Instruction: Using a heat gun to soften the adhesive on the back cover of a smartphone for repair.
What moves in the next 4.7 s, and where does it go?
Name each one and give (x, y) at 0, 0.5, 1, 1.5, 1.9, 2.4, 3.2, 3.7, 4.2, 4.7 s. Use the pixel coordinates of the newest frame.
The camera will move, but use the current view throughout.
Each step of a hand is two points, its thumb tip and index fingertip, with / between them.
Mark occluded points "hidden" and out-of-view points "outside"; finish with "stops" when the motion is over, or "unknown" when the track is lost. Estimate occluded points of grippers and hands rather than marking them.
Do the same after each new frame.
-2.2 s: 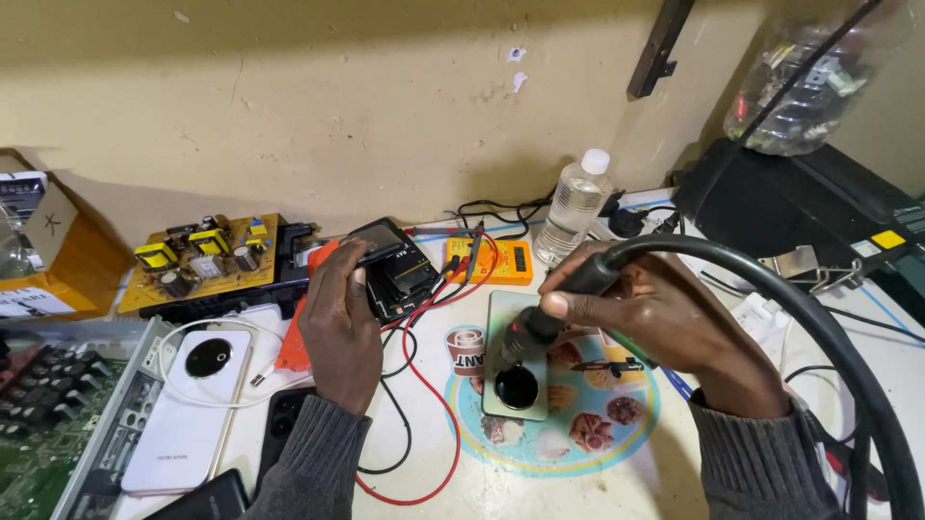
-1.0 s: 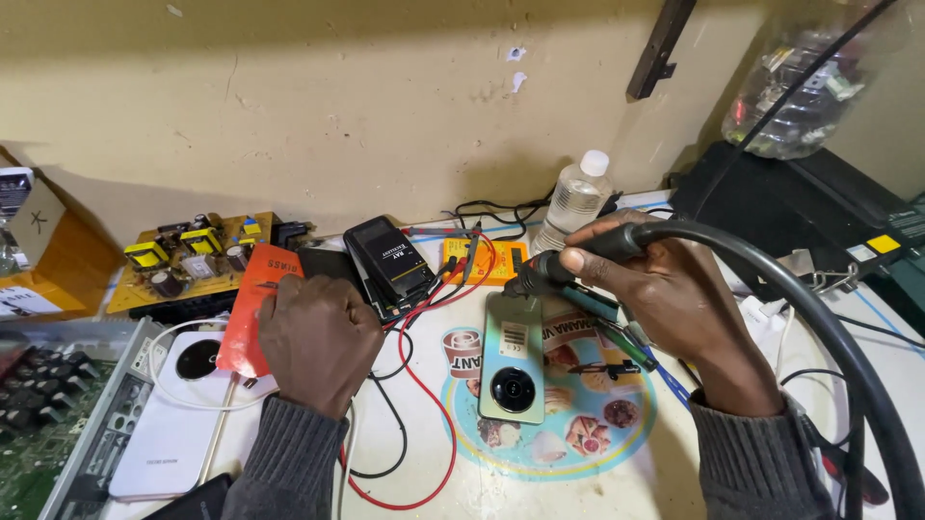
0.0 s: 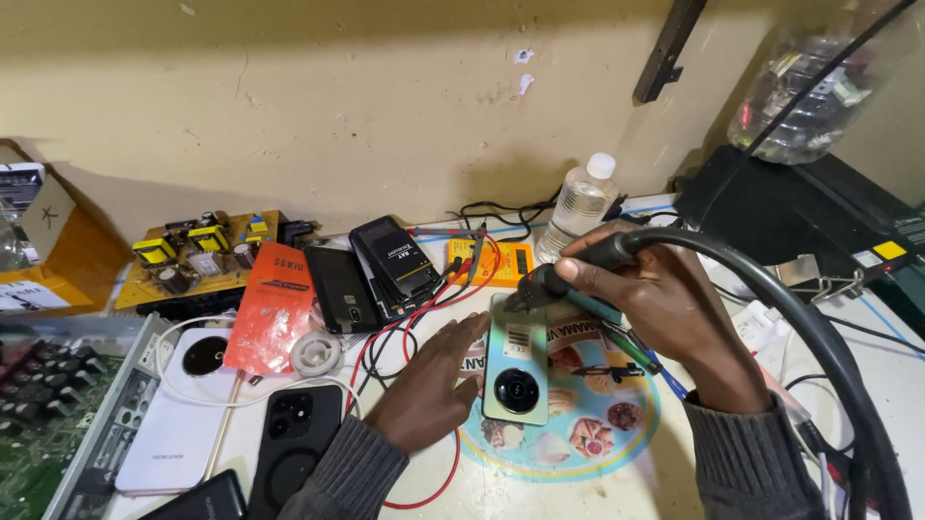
black heat gun with hose: (567, 274) (583, 264) (588, 266) (599, 305) (595, 337) (539, 342) (558, 267) (570, 265) (594, 270) (596, 322)
left hand: (475, 380)/(486, 314) (475, 381)/(486, 314) (494, 389)/(489, 313) (512, 429)/(492, 318) (496, 430)/(492, 318) (444, 395)/(489, 315) (460, 377)/(481, 312) stops
right hand: (562, 265)/(565, 260) (576, 256)/(579, 252) (582, 258)/(584, 254) (589, 290)/(592, 287) (575, 325)/(581, 329) (523, 340)/(528, 340) (552, 262)/(552, 254) (567, 256)/(568, 254) (594, 256)/(597, 257) (584, 302)/(592, 297)

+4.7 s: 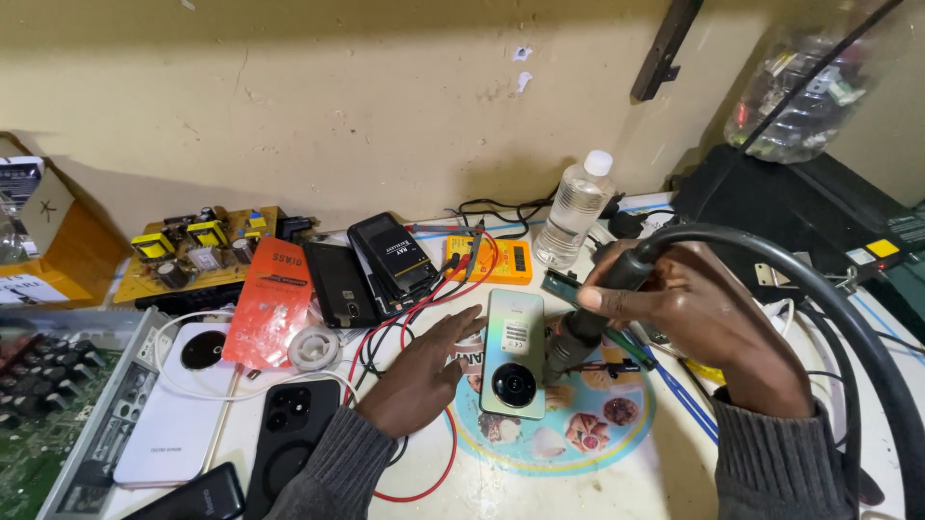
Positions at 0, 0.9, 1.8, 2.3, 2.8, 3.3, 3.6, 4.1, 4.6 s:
black heat gun with hose: (593, 315) (554, 285) (587, 265) (594, 314) (555, 330) (554, 271) (560, 258) (603, 263) (599, 307)
left hand: (456, 370)/(478, 308) (460, 371)/(475, 304) (462, 367)/(483, 319) (463, 367)/(483, 322) (461, 368)/(487, 328) (459, 362)/(485, 323) (461, 363)/(488, 332) stops
right hand: (581, 295)/(589, 291) (543, 277)/(549, 277) (587, 254)/(591, 254) (580, 299)/(591, 293) (541, 321)/(547, 322) (550, 260)/(551, 262) (554, 248)/(555, 250) (595, 251)/(599, 253) (581, 296)/(592, 295)

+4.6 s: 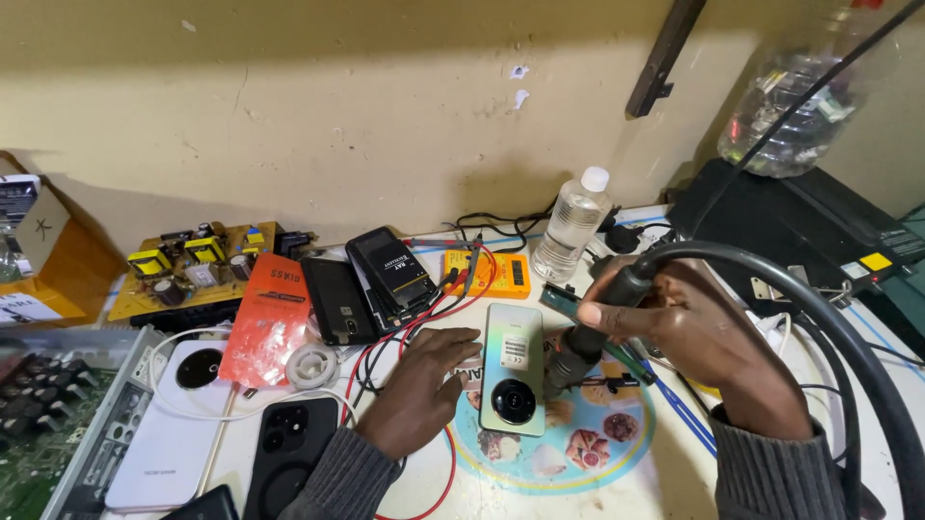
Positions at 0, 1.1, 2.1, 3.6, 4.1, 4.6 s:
black heat gun with hose: (597, 324) (551, 289) (552, 331) (594, 268) (596, 300) (578, 351)
right hand: (579, 312)/(589, 311) (542, 279)/(546, 275) (536, 313)/(545, 316) (587, 255)/(591, 269) (585, 286)/(594, 293) (555, 340)/(567, 338)

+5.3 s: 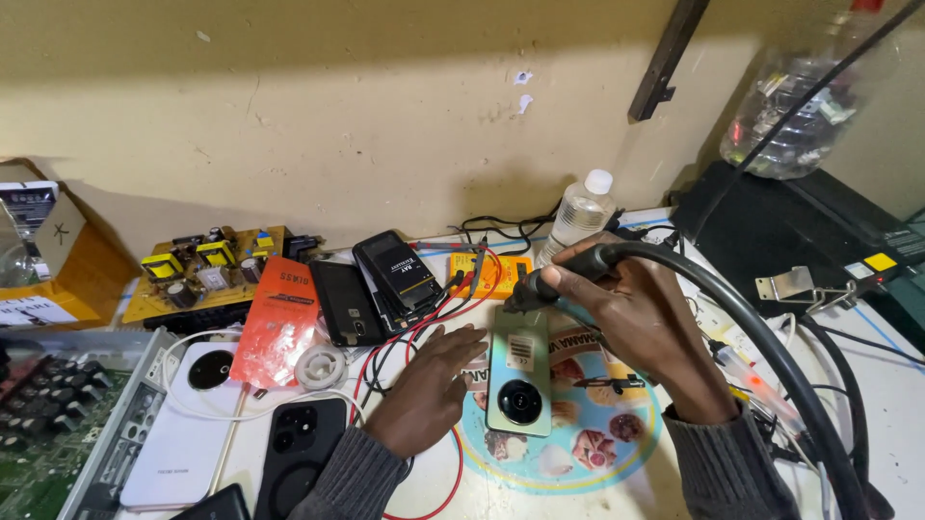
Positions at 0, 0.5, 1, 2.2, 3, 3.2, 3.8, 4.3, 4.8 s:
black heat gun with hose: (556, 280) (589, 275) (613, 301) (559, 325) (572, 270) (592, 271) (601, 324) (583, 345) (558, 325)
left hand: (456, 381)/(489, 343) (459, 382)/(488, 343) (502, 424)/(495, 341) (464, 387)/(483, 336) (452, 380)/(482, 338) (455, 380)/(483, 339) (440, 384)/(483, 344) (440, 382)/(484, 344) (452, 370)/(484, 345)
right hand: (548, 270)/(551, 270) (579, 261)/(581, 274) (598, 287)/(603, 289) (548, 312)/(552, 307) (563, 261)/(565, 263) (587, 258)/(589, 263) (586, 308)/(594, 307) (567, 334)/(573, 336) (547, 316)/(554, 315)

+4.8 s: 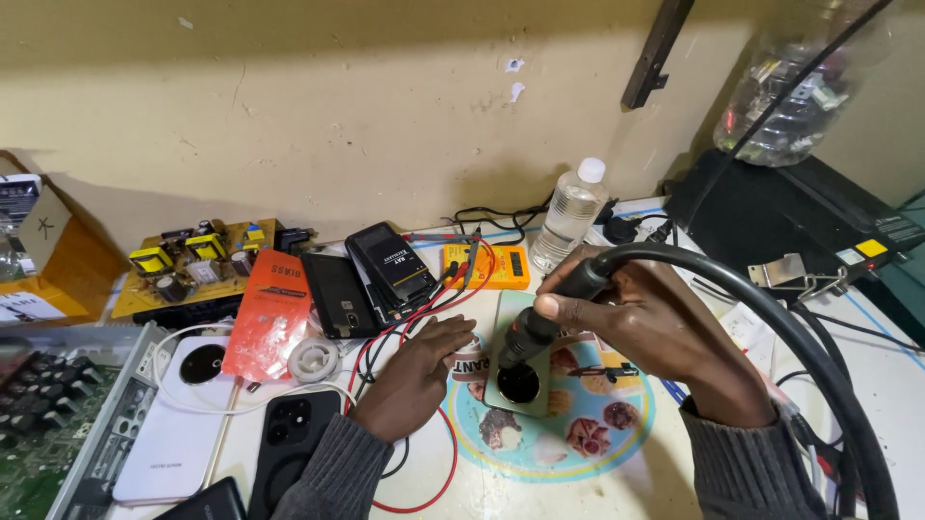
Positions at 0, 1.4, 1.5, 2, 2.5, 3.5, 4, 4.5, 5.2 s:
black heat gun with hose: (549, 312) (605, 273) (607, 282) (597, 333) (553, 328) (547, 323) (571, 344) (591, 325) (555, 301)
left hand: (446, 360)/(478, 335) (445, 360)/(478, 332) (445, 359)/(478, 333) (446, 372)/(484, 346) (445, 376)/(488, 356) (451, 372)/(480, 341) stops
right hand: (539, 303)/(545, 302) (598, 259)/(604, 266) (594, 270)/(605, 279) (577, 317)/(585, 324) (538, 319)/(544, 318) (533, 316)/(539, 311) (556, 341)/(559, 341) (573, 312)/(583, 317) (548, 291)/(549, 294)

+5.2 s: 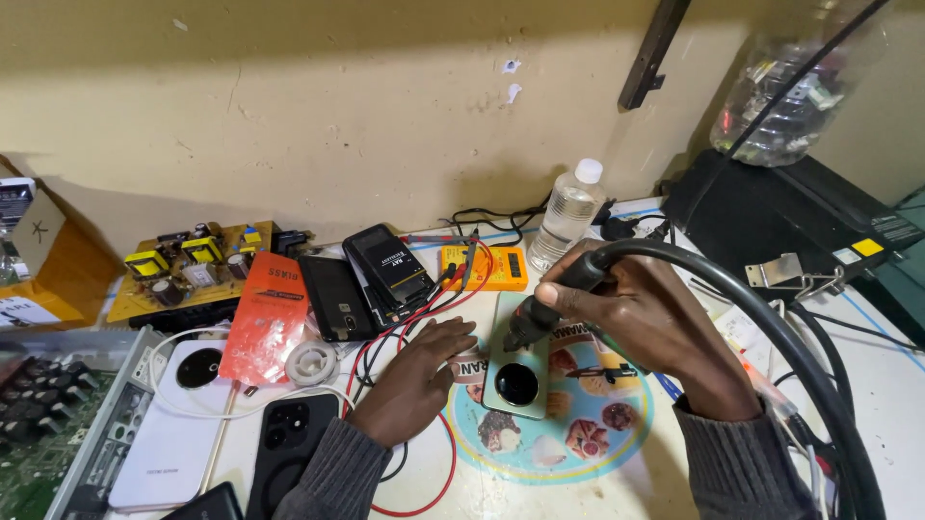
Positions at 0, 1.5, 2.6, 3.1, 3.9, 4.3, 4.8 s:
black heat gun with hose: (552, 300) (598, 282) (553, 304) (547, 300) (598, 261) (637, 302) (667, 265)
left hand: (446, 369)/(478, 341) (446, 364)/(478, 339) (445, 368)/(477, 343) (439, 372)/(476, 342) (446, 371)/(477, 338) (466, 369)/(488, 338) (551, 345)/(543, 301)
right hand: (544, 291)/(546, 294) (587, 266)/(591, 279) (542, 288)/(548, 291) (539, 285)/(544, 286) (593, 245)/(595, 254) (630, 280)/(636, 294) (659, 243)/(664, 259)

